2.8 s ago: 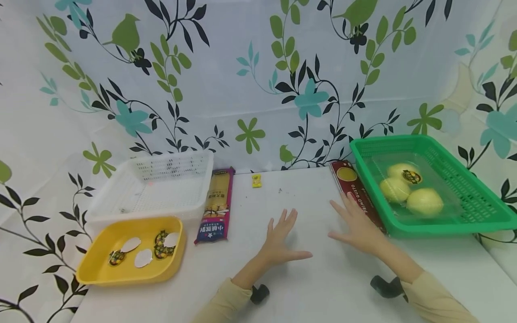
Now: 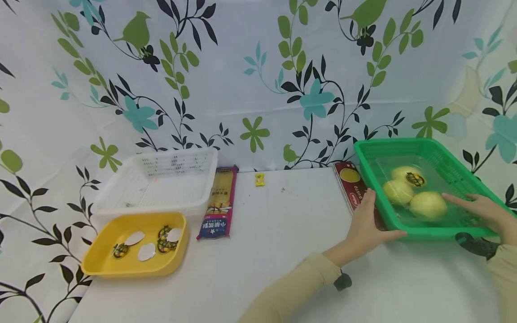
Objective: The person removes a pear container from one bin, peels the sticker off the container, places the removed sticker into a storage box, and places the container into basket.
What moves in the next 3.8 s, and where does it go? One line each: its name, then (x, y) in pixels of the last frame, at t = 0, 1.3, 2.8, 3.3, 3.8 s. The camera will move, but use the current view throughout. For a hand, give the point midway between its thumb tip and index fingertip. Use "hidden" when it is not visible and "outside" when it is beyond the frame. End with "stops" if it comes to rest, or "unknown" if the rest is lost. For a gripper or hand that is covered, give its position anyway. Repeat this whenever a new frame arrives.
left hand: (384, 208) (392, 213) stops

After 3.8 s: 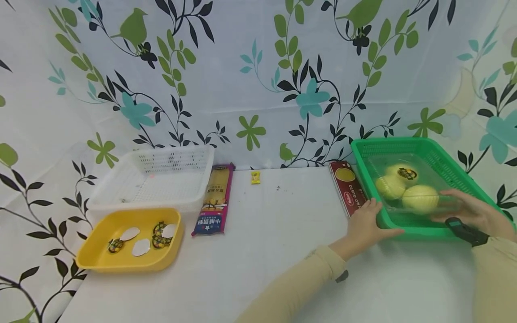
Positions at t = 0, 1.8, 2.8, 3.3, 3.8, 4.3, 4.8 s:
clear plastic container of pears: (409, 185) (419, 178) (359, 208) (342, 215) (306, 220) (290, 227) (285, 240)
oval black and yellow sticker with white back: (407, 173) (421, 163) (359, 193) (340, 202) (305, 207) (289, 215) (284, 230)
left hand: (387, 215) (365, 198) (296, 194) (282, 207) (258, 224) (247, 240) (244, 258)
right hand: (434, 204) (454, 183) unknown

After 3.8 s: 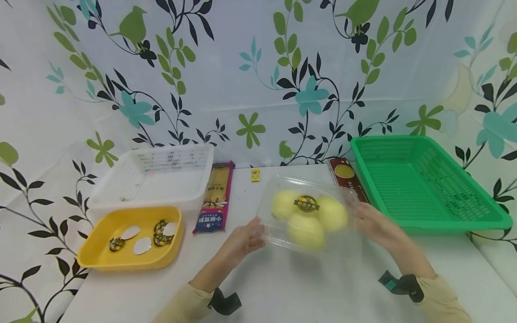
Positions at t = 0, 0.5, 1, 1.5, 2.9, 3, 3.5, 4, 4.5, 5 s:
clear plastic container of pears: (308, 216) (291, 223) (286, 236) (288, 240) stops
oval black and yellow sticker with white back: (306, 204) (290, 212) (285, 226) (287, 229) stops
left hand: (260, 221) (248, 237) (245, 255) (245, 261) (242, 243) stops
right hand: (347, 206) (327, 212) (321, 221) (321, 224) (278, 228) (277, 229) (274, 234) stops

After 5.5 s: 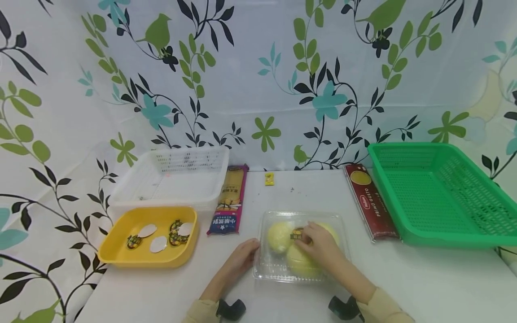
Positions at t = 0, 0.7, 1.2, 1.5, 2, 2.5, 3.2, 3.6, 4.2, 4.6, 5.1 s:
oval black and yellow sticker with white back: (299, 235) (299, 236) (298, 235) (298, 236) hidden hidden (304, 238) (307, 237) (311, 232) (314, 231) (319, 230)
right hand: (296, 243) (294, 241) (293, 240) (291, 240) (292, 237) (293, 237) (302, 233) (305, 231) (312, 229) (317, 227) (323, 225)

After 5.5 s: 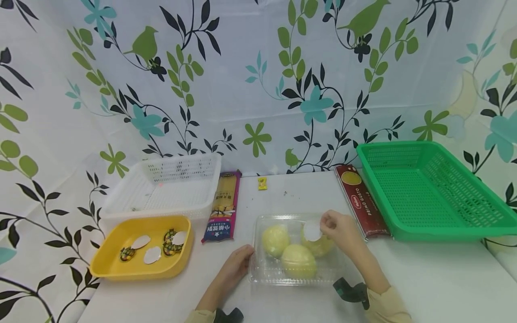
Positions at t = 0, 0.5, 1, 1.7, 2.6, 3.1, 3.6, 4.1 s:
oval black and yellow sticker with white back: (312, 231) (312, 228) (294, 222) (252, 213) (211, 211) (186, 222) (172, 241) (167, 250)
left hand: (251, 250) (251, 249) (245, 240) (195, 228) (147, 239) (134, 254) (131, 263) (133, 265)
right hand: (318, 225) (317, 223) (301, 217) (260, 209) (218, 207) (196, 220) (179, 238) (174, 248)

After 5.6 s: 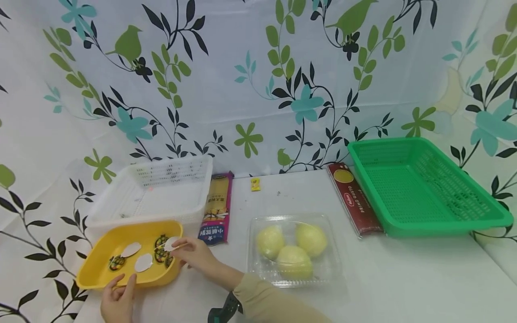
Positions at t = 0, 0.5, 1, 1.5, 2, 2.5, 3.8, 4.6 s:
left hand: (124, 274) (138, 268) (170, 255) (216, 245) (239, 252) (242, 254) (239, 257) (231, 254)
right hand: (168, 249) (203, 238) (244, 243) (295, 238) (335, 232) (334, 239) (329, 253) (322, 263)

